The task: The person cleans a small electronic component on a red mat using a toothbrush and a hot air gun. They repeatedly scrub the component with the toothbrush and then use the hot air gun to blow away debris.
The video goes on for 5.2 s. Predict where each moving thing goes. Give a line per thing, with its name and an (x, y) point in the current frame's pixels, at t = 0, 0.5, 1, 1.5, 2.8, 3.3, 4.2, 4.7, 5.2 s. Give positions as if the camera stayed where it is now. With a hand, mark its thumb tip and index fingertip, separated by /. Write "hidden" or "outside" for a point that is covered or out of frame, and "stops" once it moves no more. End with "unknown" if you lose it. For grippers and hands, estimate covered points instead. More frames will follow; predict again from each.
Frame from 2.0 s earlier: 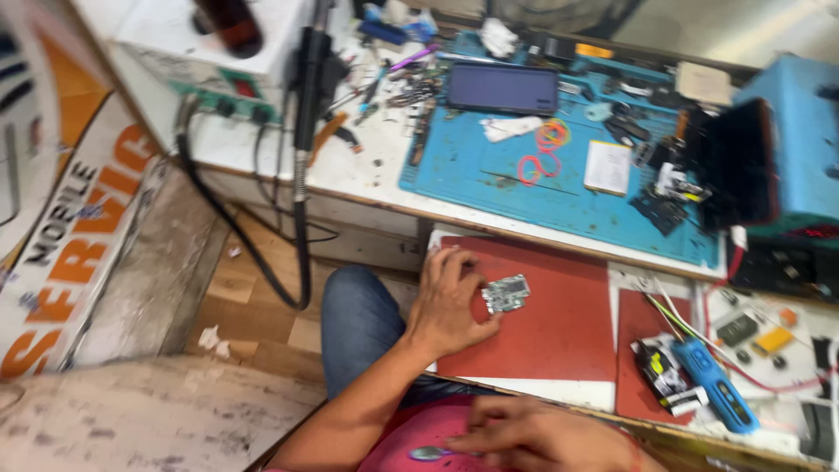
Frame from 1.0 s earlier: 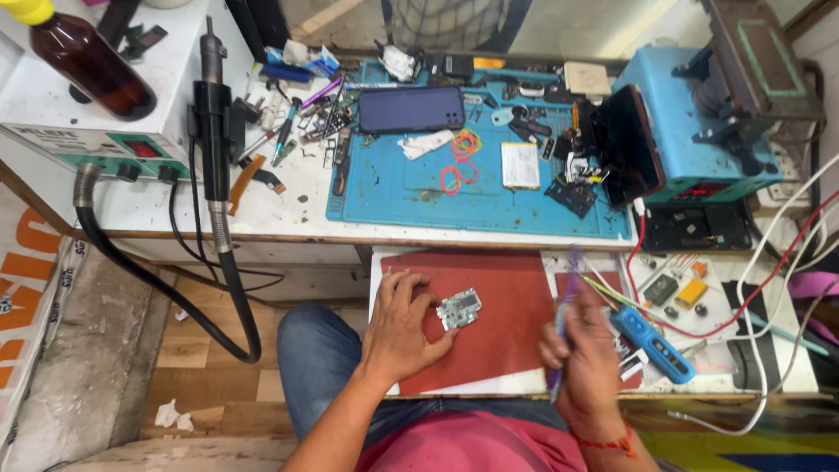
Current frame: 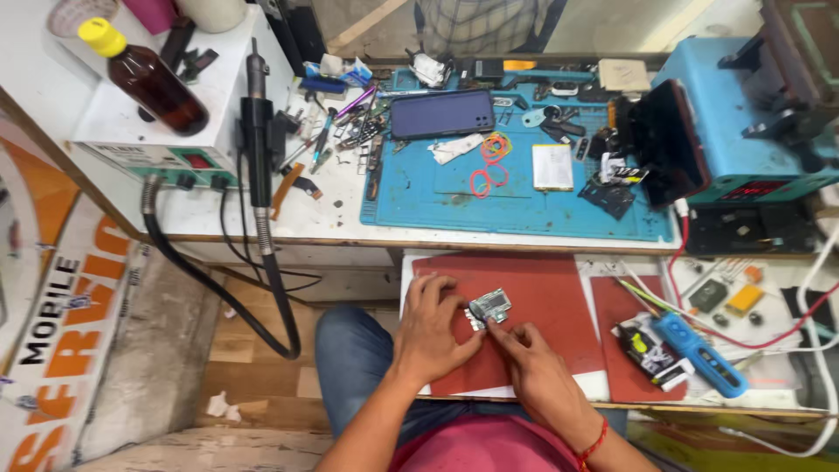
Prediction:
purple toothbrush: (488, 321) (488, 333) (492, 329) (511, 300) (481, 305) (509, 306) (501, 301) (508, 305) (504, 316)
left hand: (480, 335)/(462, 303) (481, 338)/(466, 305) (479, 336)/(465, 308) (482, 332)/(467, 307) (477, 327)/(465, 285) (480, 333)/(465, 305) (478, 331)/(457, 304) (484, 331)/(462, 305) (481, 334)/(464, 316)
right hand: (511, 359)/(492, 325) (529, 357)/(499, 321) (530, 355)/(501, 323) (539, 346)/(509, 311) (513, 353)/(486, 315) (537, 350)/(507, 321) (526, 345)/(499, 309) (533, 345)/(506, 313) (532, 353)/(499, 319)

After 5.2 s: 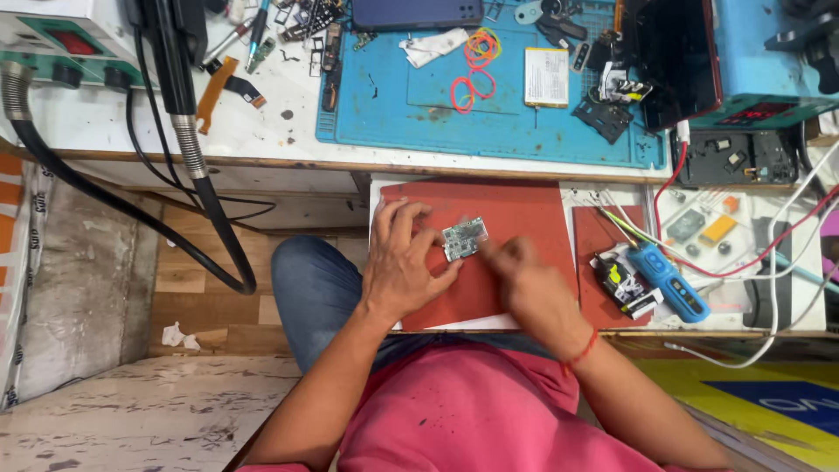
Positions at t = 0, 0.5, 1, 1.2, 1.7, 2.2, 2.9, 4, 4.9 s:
purple toothbrush: (481, 245) (475, 251) (466, 258) (481, 250) (466, 254) (468, 259) (464, 260) (481, 233) (474, 252)
left hand: (456, 264)/(438, 245) (459, 263)/(437, 238) stops

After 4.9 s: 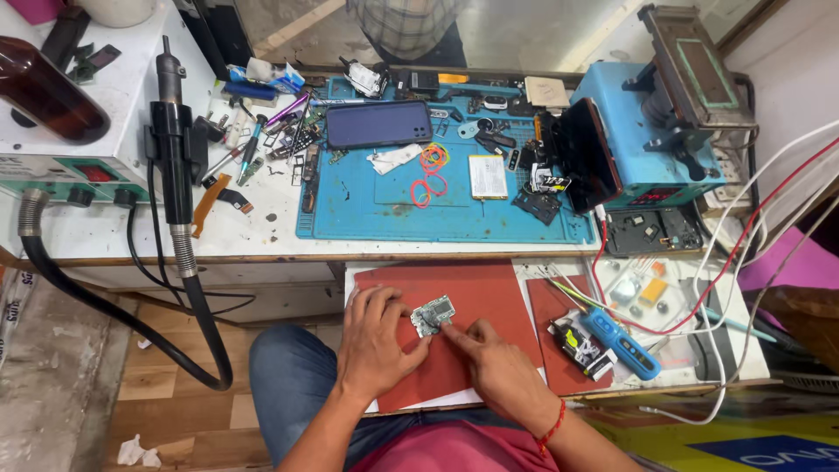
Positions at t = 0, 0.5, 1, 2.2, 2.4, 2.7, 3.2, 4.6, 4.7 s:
purple toothbrush: (442, 326) (443, 329) (442, 331) (428, 338) (429, 328) (439, 322) (450, 301) (444, 330) (438, 313)
right hand: (481, 353)/(451, 317) (482, 354)/(452, 319) (469, 340)/(437, 309) (460, 354)/(427, 328) (471, 351)/(441, 322) (466, 344)/(437, 316) (481, 348)/(450, 318) (463, 355)/(431, 320) (467, 350)/(438, 319)

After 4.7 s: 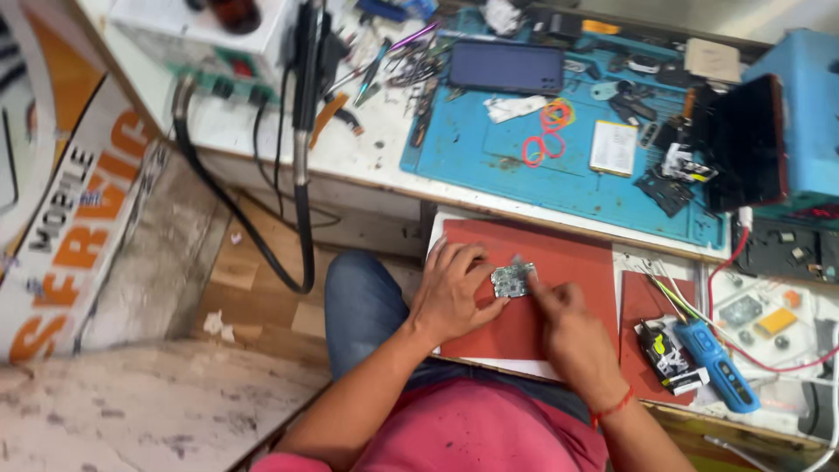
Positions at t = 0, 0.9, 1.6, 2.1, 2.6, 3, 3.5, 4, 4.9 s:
purple toothbrush: (528, 273) (540, 264) (540, 265) (540, 279) (536, 266) (517, 290) (515, 285) (526, 277) (517, 293)

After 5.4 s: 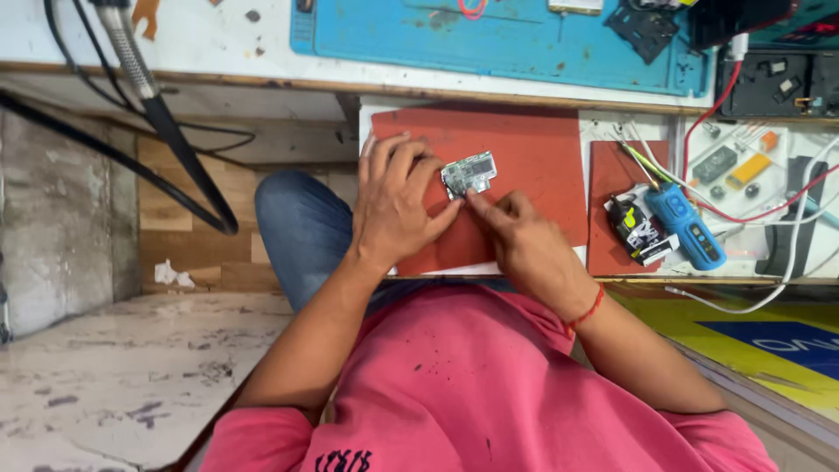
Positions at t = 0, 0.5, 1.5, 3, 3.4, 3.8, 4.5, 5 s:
purple toothbrush: (468, 194) (479, 191) (458, 178) (474, 196) (489, 164) (472, 195) (464, 197) (466, 204)
right hand: (498, 222)/(471, 189) (505, 227)/(477, 183) (493, 238)/(468, 197) (511, 230)/(478, 193) (517, 208)/(492, 171) (508, 224)/(472, 189) (501, 226)/(467, 189) (510, 227)/(478, 189)

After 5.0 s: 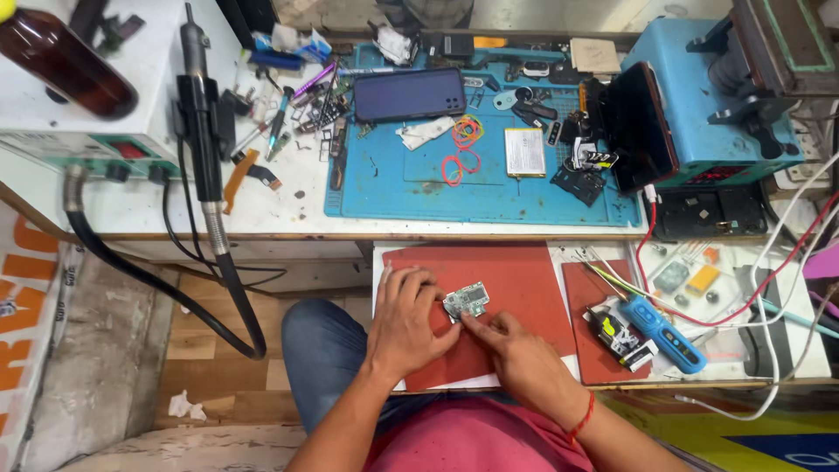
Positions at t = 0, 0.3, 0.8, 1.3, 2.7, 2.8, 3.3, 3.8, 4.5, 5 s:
purple toothbrush: (463, 316) (484, 294) (483, 287) (482, 281) (480, 275) (469, 309) (476, 289) (468, 277) (477, 305) (477, 273)
small circuit board: (465, 302) (463, 304) (461, 300) (456, 297) (456, 293) (457, 294) (459, 288) (459, 289) (461, 294) (457, 278)
left hand: (458, 322)/(436, 290) (457, 326)/(436, 280) (457, 317)/(437, 270) (454, 318)/(438, 276) (452, 316)/(438, 284) (451, 315)/(438, 284) (452, 317)/(440, 284) (456, 319)/(443, 288) (455, 313)/(442, 282) (454, 309)/(441, 279)
right hand: (503, 335)/(472, 302) (506, 328)/(486, 293) (510, 325)/(486, 289) (502, 318)/(486, 286) (505, 317)/(486, 285) (503, 340)/(471, 300) (498, 333)/(477, 294) (495, 329)/(477, 294) (501, 333)/(477, 294) (504, 324)/(484, 289)

